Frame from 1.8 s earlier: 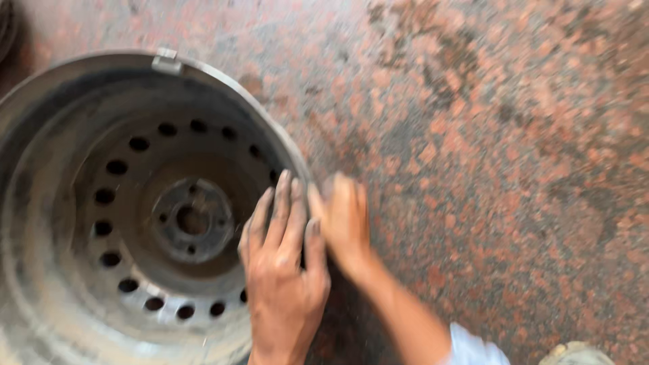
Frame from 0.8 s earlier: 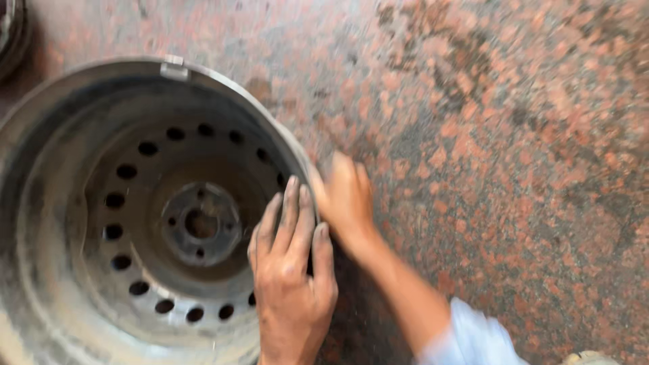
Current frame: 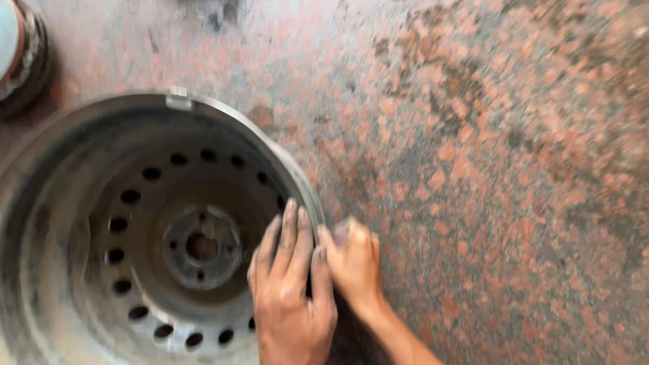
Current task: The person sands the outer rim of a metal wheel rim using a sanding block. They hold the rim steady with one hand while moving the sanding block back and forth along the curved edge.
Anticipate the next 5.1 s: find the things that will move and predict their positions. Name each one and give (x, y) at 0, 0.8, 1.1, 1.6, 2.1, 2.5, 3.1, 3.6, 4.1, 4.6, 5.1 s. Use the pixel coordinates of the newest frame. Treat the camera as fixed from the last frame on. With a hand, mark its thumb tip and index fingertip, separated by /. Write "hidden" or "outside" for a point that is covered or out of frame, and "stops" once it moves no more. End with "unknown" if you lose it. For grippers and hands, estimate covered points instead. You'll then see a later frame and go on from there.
gray steel wheel rim: (162, 238) (159, 231) (163, 230) (165, 233) (169, 234) (168, 230) (161, 243) (155, 232) (149, 240) (147, 239) (154, 240)
teal and black sanding pad: (340, 232) (323, 179) (340, 202) (325, 166) (335, 234) (333, 211) (330, 218) (317, 174) (318, 173) (331, 209) (307, 164)
left hand: (319, 246)/(301, 207) (316, 235)/(299, 195) (319, 231)/(300, 191) (315, 227)/(299, 190) (316, 226)/(297, 190) (306, 225)/(290, 192) (308, 225)/(287, 188) (307, 221)/(285, 184) (311, 218)/(288, 184) (310, 223)/(288, 187) (307, 222)/(288, 187)
right hand: (317, 208)/(334, 214) (311, 192)/(328, 199) (316, 202)/(332, 212) (309, 176)/(329, 181) (315, 211)/(333, 220) (310, 196)/(332, 197) (307, 199)/(331, 198) (300, 184)/(320, 180) (296, 169)/(319, 161) (309, 203)/(331, 195) (296, 178)/(317, 174)

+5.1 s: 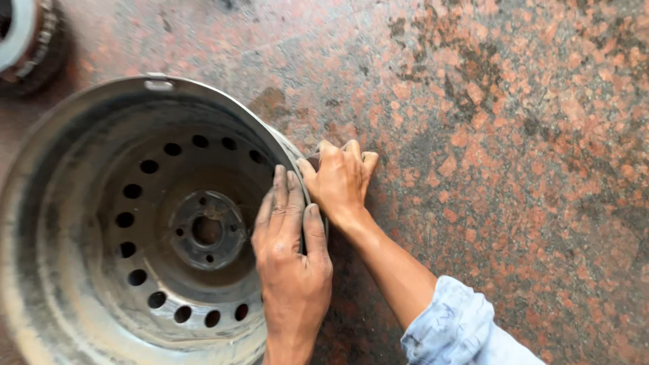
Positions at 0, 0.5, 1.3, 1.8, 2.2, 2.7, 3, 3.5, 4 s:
gray steel wheel rim: (165, 225) (162, 227) (181, 203) (170, 211) (170, 210) (170, 209) (171, 220) (172, 217) (170, 224)
teal and black sanding pad: (316, 161) (330, 204) (332, 160) (327, 161) (323, 161) (342, 211) (340, 224) (327, 182) (331, 229)
left hand: (310, 215)/(293, 181) (307, 219)/(290, 186) (324, 259)/(307, 211) (325, 262)/(306, 215) (326, 250)/(306, 205) (328, 237)/(304, 197) (326, 235)/(303, 193) (321, 232)/(298, 194) (308, 220)/(293, 187)
right hand: (305, 174)/(326, 171) (309, 196)/(328, 187) (310, 168)/(328, 168) (298, 153)/(319, 149) (305, 163)/(327, 162) (319, 195)/(340, 196) (320, 200)/(340, 200) (315, 184)/(335, 185) (332, 218)/(326, 195)

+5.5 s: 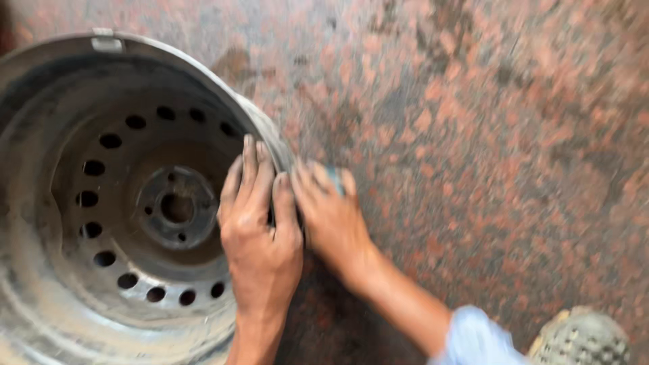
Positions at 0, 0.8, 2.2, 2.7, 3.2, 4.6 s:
gray steel wheel rim: (145, 200) (131, 212) (126, 220) (125, 224) (132, 219) (135, 208)
teal and black sanding pad: (331, 181) (308, 156) (307, 147) (327, 187) (317, 161) (314, 162)
left hand: (276, 187)/(260, 154) (276, 190)/(260, 159) (276, 185)/(259, 153) (278, 183)/(260, 152) (272, 182)/(256, 151) (267, 177)/(253, 149)
right hand: (303, 212)/(289, 177) (299, 196)/(286, 164) (299, 196)/(282, 153) (311, 214)/(290, 178) (307, 200)/(285, 164) (305, 200)/(280, 161)

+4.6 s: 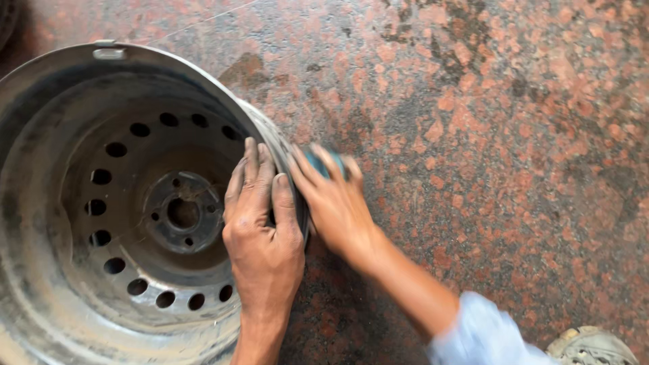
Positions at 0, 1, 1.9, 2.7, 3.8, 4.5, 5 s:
gray steel wheel rim: (149, 207) (143, 240) (146, 229) (141, 233) (139, 243) (147, 234) (157, 233)
teal and black sanding pad: (326, 164) (344, 211) (312, 151) (322, 159) (327, 175) (320, 182) (327, 193)
left hand: (280, 181)/(266, 152) (313, 228)/(283, 171) (270, 183)/(254, 144) (279, 178)/(257, 147) (273, 177)/(248, 144) (296, 205)/(275, 165) (306, 208)/(288, 169)
right hand: (314, 203)/(291, 162) (323, 229)/(306, 194) (308, 195)/(289, 161) (317, 199)/(289, 162) (320, 208)/(291, 177) (308, 187)/(318, 163) (313, 192)/(318, 182)

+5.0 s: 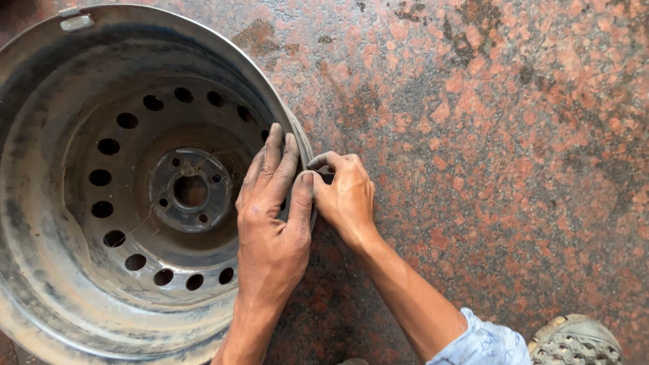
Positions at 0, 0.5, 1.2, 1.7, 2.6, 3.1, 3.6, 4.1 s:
gray steel wheel rim: (154, 186) (155, 180) (153, 163) (159, 169) (140, 163) (140, 167) (147, 154) (143, 173)
teal and black sanding pad: (324, 173) (322, 171) (323, 151) (317, 134) (306, 122) (304, 130) (317, 135) (298, 126)
left hand: (306, 177)/(291, 138) (302, 177)/(288, 140) (302, 175)/(287, 139) (297, 180)/(283, 144) (297, 178)/(284, 143) (296, 176)/(281, 143) (299, 173)/(285, 138) (295, 178)/(280, 145)
right hand: (311, 171)/(316, 162) (306, 166)/(314, 166) (305, 149)/(322, 142) (300, 150)/(313, 153) (291, 134)/(307, 135) (293, 138)/(304, 129) (299, 147)/(314, 145) (294, 139)/(303, 137)

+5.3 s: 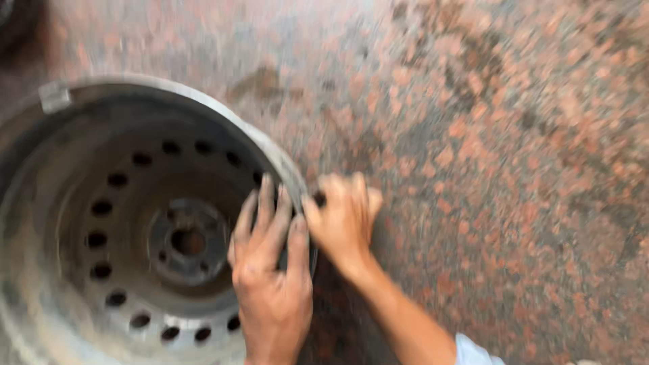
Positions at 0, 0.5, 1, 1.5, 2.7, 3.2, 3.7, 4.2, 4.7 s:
gray steel wheel rim: (152, 230) (155, 232) (156, 236) (153, 229) (154, 245) (153, 235) (159, 241) (155, 242) (164, 228)
teal and black sanding pad: (319, 197) (291, 145) (324, 213) (304, 160) (333, 182) (341, 193) (319, 161) (340, 213) (327, 173)
left hand: (302, 226)/(285, 191) (303, 225)/(287, 190) (303, 222)/(287, 189) (309, 240)/(286, 197) (305, 231)/(280, 194) (304, 227)/(279, 189) (293, 224)/(277, 188) (304, 225)/(278, 184) (304, 222)/(279, 185)
right hand: (302, 187)/(312, 179) (294, 161)/(303, 157) (304, 197)/(318, 185) (300, 176)/(310, 169) (316, 212)/(296, 176) (319, 222)/(298, 188) (311, 202)/(293, 167) (322, 233)/(303, 192) (315, 207)/(296, 174)

